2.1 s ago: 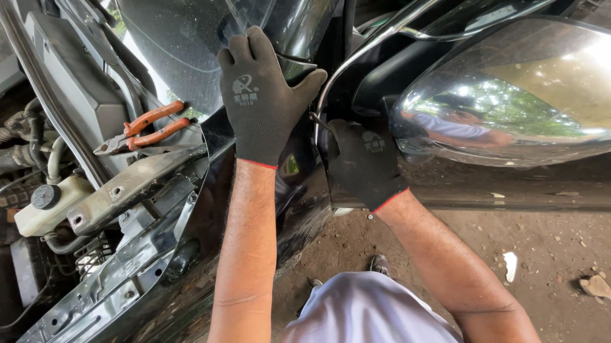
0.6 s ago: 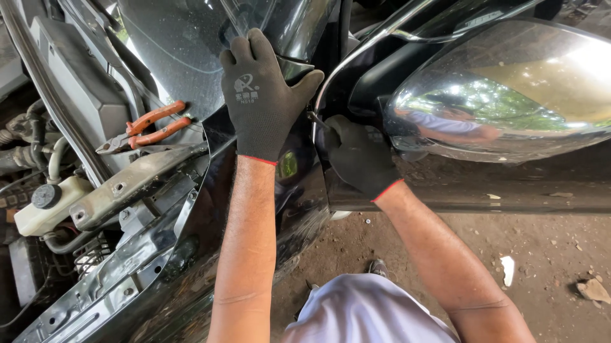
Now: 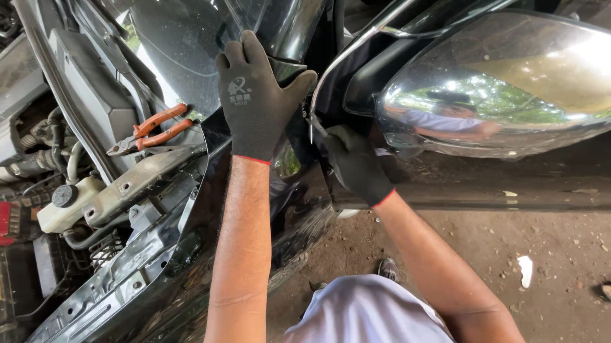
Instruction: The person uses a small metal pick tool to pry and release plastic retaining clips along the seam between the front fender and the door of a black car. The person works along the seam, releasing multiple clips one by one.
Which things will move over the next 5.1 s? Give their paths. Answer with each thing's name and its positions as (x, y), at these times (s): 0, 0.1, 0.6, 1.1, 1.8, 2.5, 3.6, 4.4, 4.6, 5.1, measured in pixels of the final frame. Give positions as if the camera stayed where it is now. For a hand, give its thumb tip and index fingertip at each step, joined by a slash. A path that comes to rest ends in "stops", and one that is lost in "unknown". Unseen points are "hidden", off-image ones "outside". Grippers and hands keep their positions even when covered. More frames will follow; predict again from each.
right hand: (325, 138)/(324, 135) (326, 134)/(327, 130) (326, 134)/(327, 126) (325, 140)/(330, 129) (320, 138)/(325, 130) (321, 133)/(322, 128) (323, 134)/(323, 122) (323, 141)/(321, 135) (325, 134)/(322, 125) (328, 144)/(327, 128)

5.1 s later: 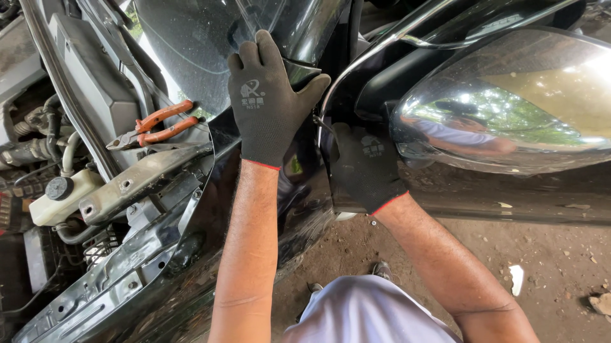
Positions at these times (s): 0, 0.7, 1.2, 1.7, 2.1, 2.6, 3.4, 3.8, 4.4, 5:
right hand: (338, 148)/(337, 132) (331, 142)/(331, 130) (333, 136)/(335, 135) (334, 140)/(337, 137) (327, 141)/(327, 146) (337, 141)/(336, 135) (335, 137)/(337, 137) (336, 140)/(335, 134) (328, 149)/(329, 146) (334, 141)/(335, 134)

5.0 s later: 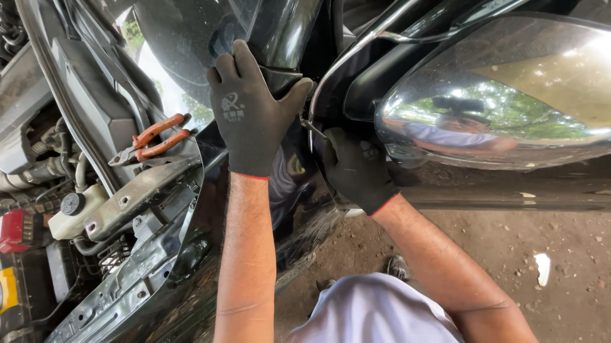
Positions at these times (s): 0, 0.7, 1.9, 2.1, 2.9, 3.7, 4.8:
small metal open-end wrench: (316, 131) (313, 129) (310, 134) (319, 140) (320, 130) (326, 183) hidden
left hand: (315, 81)/(238, 45) (315, 81)/(237, 45) (319, 77)/(241, 41) (312, 80)/(237, 45) (314, 116)/(286, 57) (313, 195)/(318, 174) (322, 146)/(275, 131)
right hand: (324, 142)/(325, 135) (331, 150)/(331, 133) (315, 147)/(309, 155) (325, 151)/(325, 141) (322, 137)/(318, 129) (334, 191)/(323, 181) (282, 79)/(295, 72)

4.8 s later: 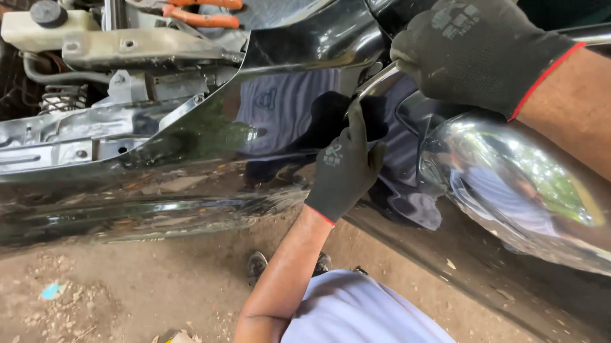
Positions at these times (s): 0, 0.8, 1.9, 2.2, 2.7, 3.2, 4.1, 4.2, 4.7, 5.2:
small metal open-end wrench: hidden hidden (402, 148) (386, 148) (387, 160) (389, 155) (377, 157) (381, 157) (385, 157) (401, 152)
left hand: (382, 146)/(350, 105) (386, 170)/(375, 126) (401, 139)/(433, 66) (401, 139)/(437, 66) (395, 146)/(438, 78) (397, 144)/(439, 77) (396, 148)/(435, 79) (398, 148)/(438, 80) stops
right hand: (409, 64)/(423, 65) (447, 145)/(462, 138) (405, 171)/(415, 161) (384, 178)/(391, 168) (384, 183)/(370, 184) (392, 181)/(391, 183) (385, 188)/(381, 179) (390, 186)/(388, 176) (377, 186)/(365, 178) (406, 179)/(411, 161)

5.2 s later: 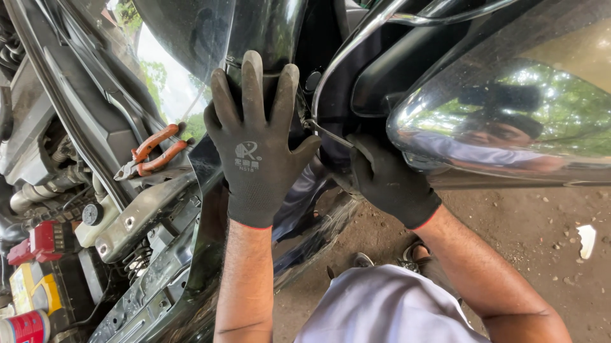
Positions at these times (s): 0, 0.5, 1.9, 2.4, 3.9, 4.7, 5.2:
small metal open-end wrench: (333, 136) (326, 142) (331, 144) (331, 152) (323, 144) (318, 133) (315, 129)
left hand: (322, 139)/(290, 68) (319, 137)/(289, 69) (322, 141)/(292, 73) (315, 136)/(291, 76) (316, 139)/(274, 76) (316, 140)/(276, 76) (318, 137)/(279, 73)
right hand: (355, 157)/(348, 136) (345, 167)/(345, 150) (348, 167)/(344, 153) (348, 173)/(331, 174) (336, 168)/(326, 134) (351, 159)/(330, 127) (343, 157)/(322, 124)

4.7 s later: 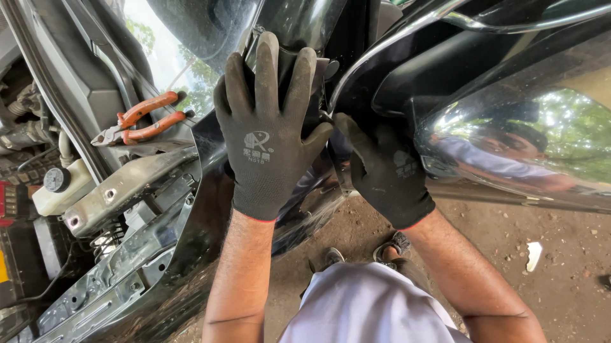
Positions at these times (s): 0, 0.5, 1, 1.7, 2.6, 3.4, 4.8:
small metal open-end wrench: (331, 121) (332, 116) (336, 126) (331, 118) (333, 136) (334, 118) (332, 121)
left hand: (332, 129)/(309, 51) (335, 125)/(313, 48) (343, 117)/(305, 45) (339, 122)/(306, 51) (337, 123)/(310, 51) (342, 123)/(308, 58) (331, 127)/(309, 53)
right hand: (360, 153)/(347, 117) (354, 149)/(342, 112) (349, 156)/(350, 120) (356, 145)/(339, 112) (342, 164)/(339, 124) (362, 150)/(343, 117) (359, 150)/(339, 116)

